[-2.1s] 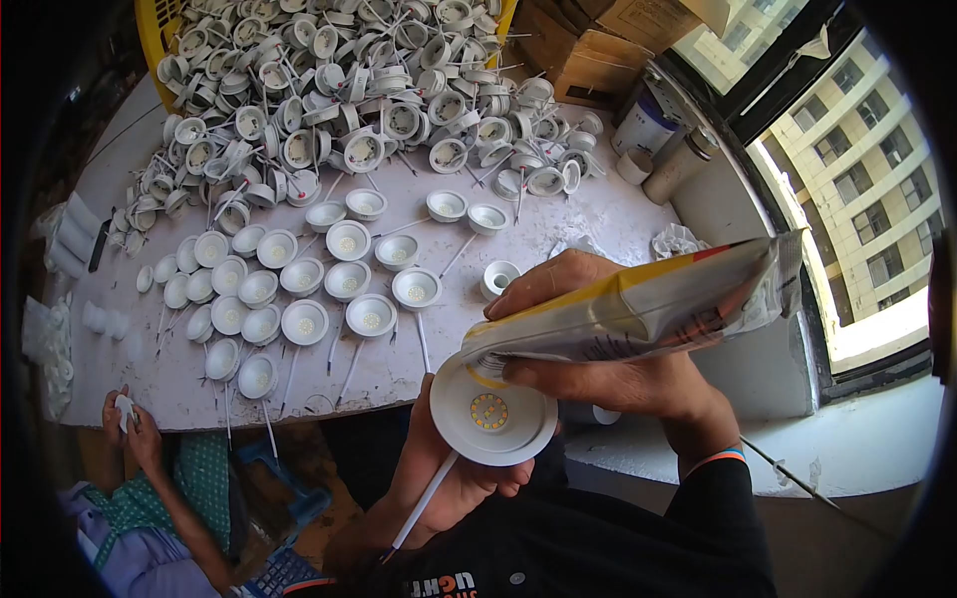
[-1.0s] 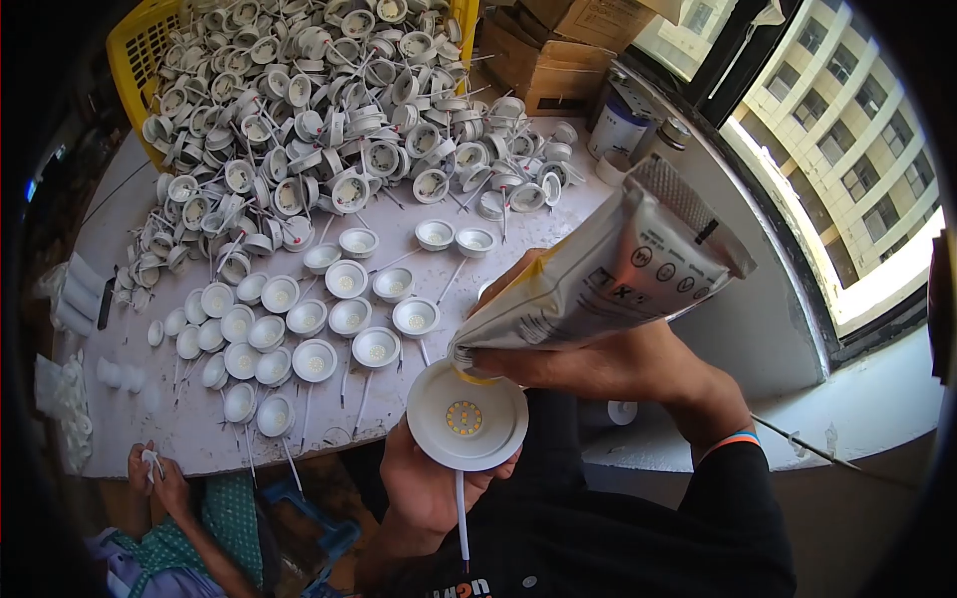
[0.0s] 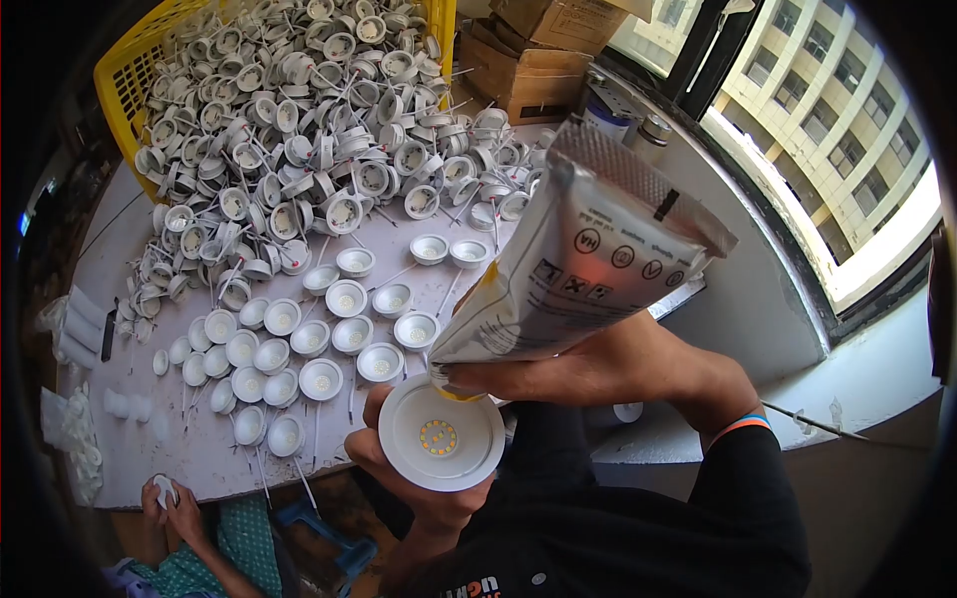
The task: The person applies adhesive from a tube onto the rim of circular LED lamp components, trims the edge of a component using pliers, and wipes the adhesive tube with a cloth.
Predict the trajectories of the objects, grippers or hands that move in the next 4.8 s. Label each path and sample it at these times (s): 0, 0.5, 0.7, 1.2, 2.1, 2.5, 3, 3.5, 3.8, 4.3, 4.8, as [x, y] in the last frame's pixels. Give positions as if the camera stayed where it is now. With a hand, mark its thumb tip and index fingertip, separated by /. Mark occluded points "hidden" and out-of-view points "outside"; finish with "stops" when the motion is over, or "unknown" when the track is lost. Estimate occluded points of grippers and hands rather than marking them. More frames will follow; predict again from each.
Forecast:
round white LED lamp with wire: [440, 434] [424, 454] [408, 455] [405, 445] [306, 386] [221, 438] [187, 443] [222, 435] [314, 420] [417, 408] [419, 404]
silver and yellow adhesive tube: [568, 269] [595, 282] [614, 290] [610, 311] [520, 263] [509, 252] [511, 249] [502, 277] [511, 309] [556, 350] [557, 346]
left hand: [493, 462]/[403, 412] [490, 457]/[393, 468] [459, 434]/[375, 486] [457, 433]/[359, 475] [275, 407]/[313, 362] [201, 459]/[221, 426] [174, 453]/[193, 448] [208, 453]/[216, 422] [324, 449]/[307, 398] [444, 457]/[398, 373] [450, 456]/[401, 369]
right hand: [480, 394]/[464, 342] [487, 422]/[460, 366] [486, 441]/[462, 384] [487, 449]/[468, 395] [464, 289]/[454, 285] [454, 281]/[444, 275] [448, 276]/[447, 269] [446, 306]/[447, 305] [450, 332]/[446, 315] [480, 375]/[474, 338] [488, 375]/[482, 332]

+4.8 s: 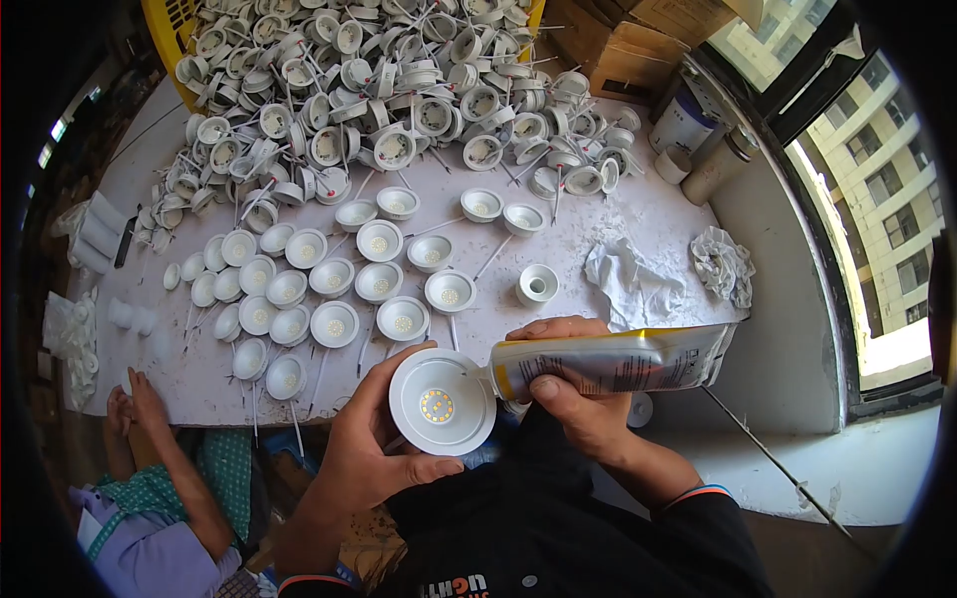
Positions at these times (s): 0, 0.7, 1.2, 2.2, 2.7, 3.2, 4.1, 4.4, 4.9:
round white LED lamp with wire: [441, 402] [492, 374] [458, 362] [462, 371] hidden hidden [564, 370] [561, 380] [544, 395]
silver and yellow adhesive tube: [610, 363] [663, 333] [676, 306] [656, 291] stops
small dark cutting pliers: hidden hidden hidden hidden hidden hidden [828, 269] [620, 338] [598, 356]
left hand: [464, 473]/[427, 352] [520, 423]/[462, 334] [466, 397]/[444, 347] [456, 415]/[450, 386] unknown
right hand: [532, 389]/[537, 336] [646, 323]/[653, 317] [664, 306]/[652, 307] [817, 284]/[820, 281] unknown

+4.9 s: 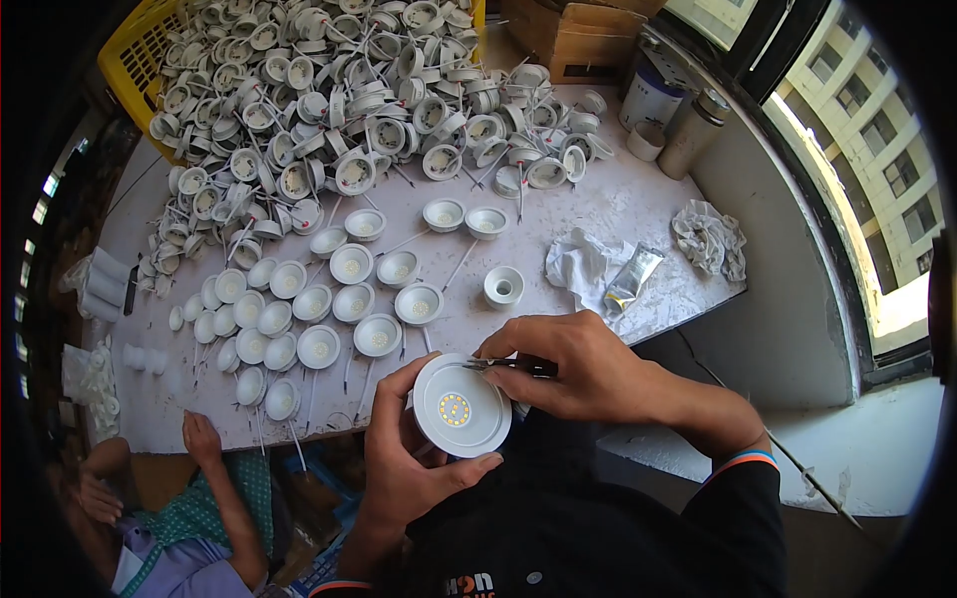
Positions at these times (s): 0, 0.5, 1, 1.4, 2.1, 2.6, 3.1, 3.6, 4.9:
small dark cutting pliers: [516, 363] [519, 371] [517, 369] [516, 370] [515, 374] [540, 343] [566, 318] [557, 346] [529, 367]
left hand: [498, 459]/[432, 362] [506, 468]/[445, 368] [507, 464]/[447, 367] [509, 464]/[446, 369] [509, 463]/[450, 371] [501, 467]/[455, 370] [408, 430]/[448, 380] [487, 453]/[461, 363] [490, 465]/[440, 354]
right hand: [499, 381]/[491, 356] [506, 387]/[499, 365] [506, 382]/[501, 362] [506, 381]/[503, 364] [507, 386]/[503, 368] [530, 356]/[518, 330] [557, 337]/[550, 329] [546, 362]/[537, 337] [523, 382]/[519, 360]

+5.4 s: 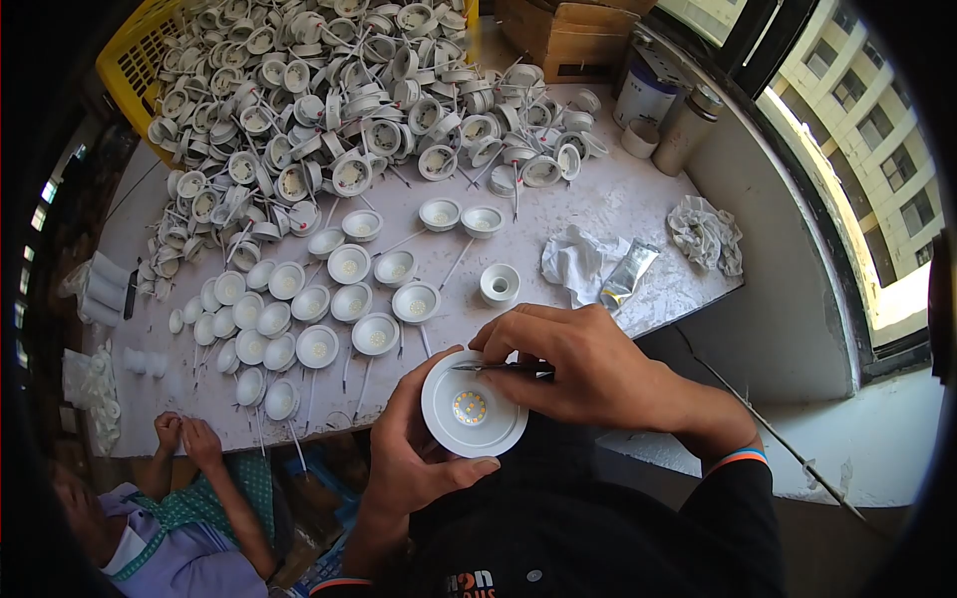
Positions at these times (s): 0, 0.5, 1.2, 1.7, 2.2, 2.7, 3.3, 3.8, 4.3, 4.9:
round white LED lamp with wire: [474, 405] [475, 404] [472, 404] [425, 392] [419, 388] [227, 398] [195, 428] [213, 428] [199, 408] [203, 425]
silver and yellow adhesive tube: [628, 274] [628, 274] [628, 274] [628, 274] [628, 274] [628, 274] [628, 274] [628, 274] [606, 256] [692, 245]
small dark cutting pliers: [508, 368] [509, 366] [510, 363] [535, 300] [674, 249] [871, 299] hidden hidden hidden hidden
left hand: [498, 464]/[447, 351] [499, 465]/[449, 349] [494, 463]/[444, 350] [385, 426]/[436, 367] [373, 421]/[429, 371] [232, 408]/[225, 402] [196, 437]/[191, 436] [193, 418]/[192, 417] [177, 414]/[178, 412] [316, 382]/[313, 362]

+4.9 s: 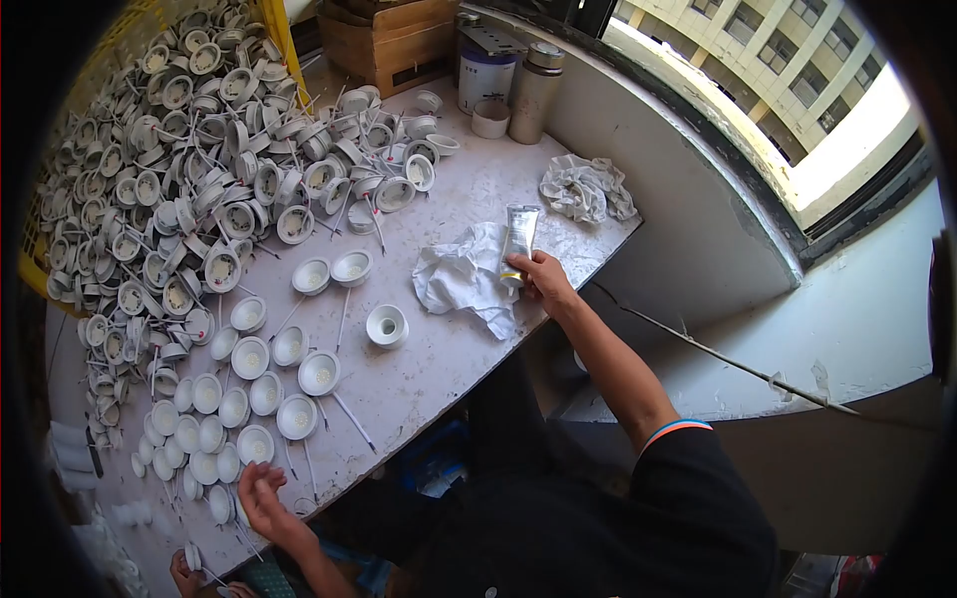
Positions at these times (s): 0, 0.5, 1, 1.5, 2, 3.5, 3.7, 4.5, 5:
silver and yellow adhesive tube: [517, 245] [598, 275] [655, 298] [642, 307] [598, 288] [612, 301] [625, 300] [666, 317] [606, 424]
white wiping cloth: [467, 278] [478, 273] [454, 245] [491, 276] [506, 305] [511, 329] [521, 334] [520, 226] [515, 230]
left hand: [258, 488]/[249, 470] [421, 268]/[407, 251] [409, 213]/[405, 208] [513, 323]/[510, 302] [508, 288]/[501, 291] [540, 295]/[536, 286] [544, 304]/[542, 295] [542, 265]/[534, 242] [591, 423]/[573, 386]
right hand: [511, 261]/[518, 267] [569, 279]/[571, 269] [629, 292]/[640, 277] [619, 302]/[626, 287] [573, 288]/[573, 275] [571, 309]/[585, 278] [588, 310]/[599, 280] [660, 316]/[648, 301] [597, 431]/[578, 400]

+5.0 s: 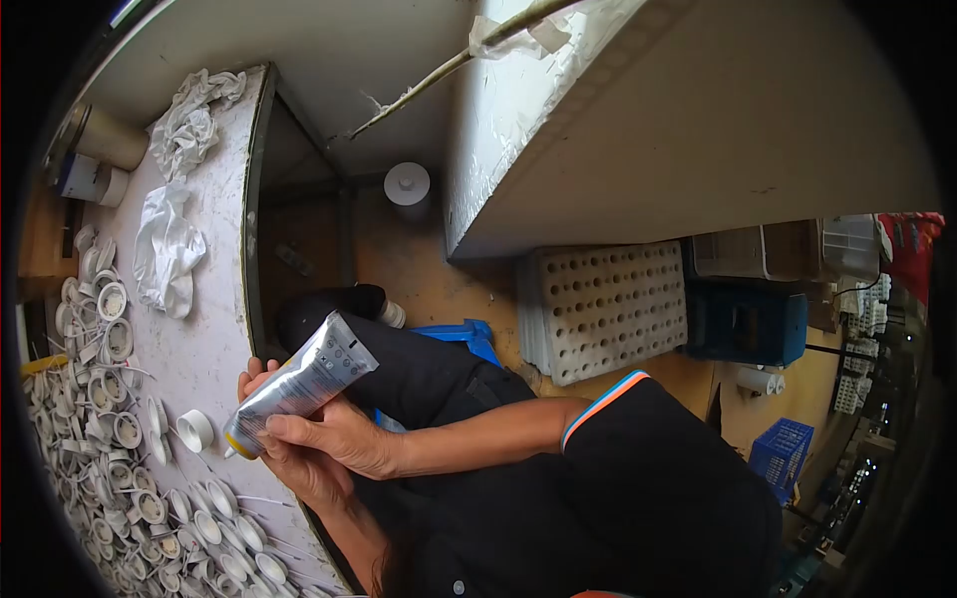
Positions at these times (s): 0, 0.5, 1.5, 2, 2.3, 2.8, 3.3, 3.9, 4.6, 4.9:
silver and yellow adhesive tube: [302, 383] [234, 424] [224, 340] [223, 342] [220, 341] [229, 332] hidden hidden [216, 312] [207, 342]
small white cap: hidden hidden hidden hidden hidden hidden hidden hidden [320, 266] [194, 273]
left hand: [253, 435]/[247, 376] [183, 401]/[189, 381] [184, 319]/[194, 308] [186, 316]/[193, 305] [184, 316]/[193, 307] [192, 313]/[195, 301] [253, 258]/[252, 256] [326, 229]/[320, 231] [195, 313]/[199, 314] [193, 322]/[201, 318]
right hand: [272, 430]/[260, 387] [469, 361]/[461, 344] unknown

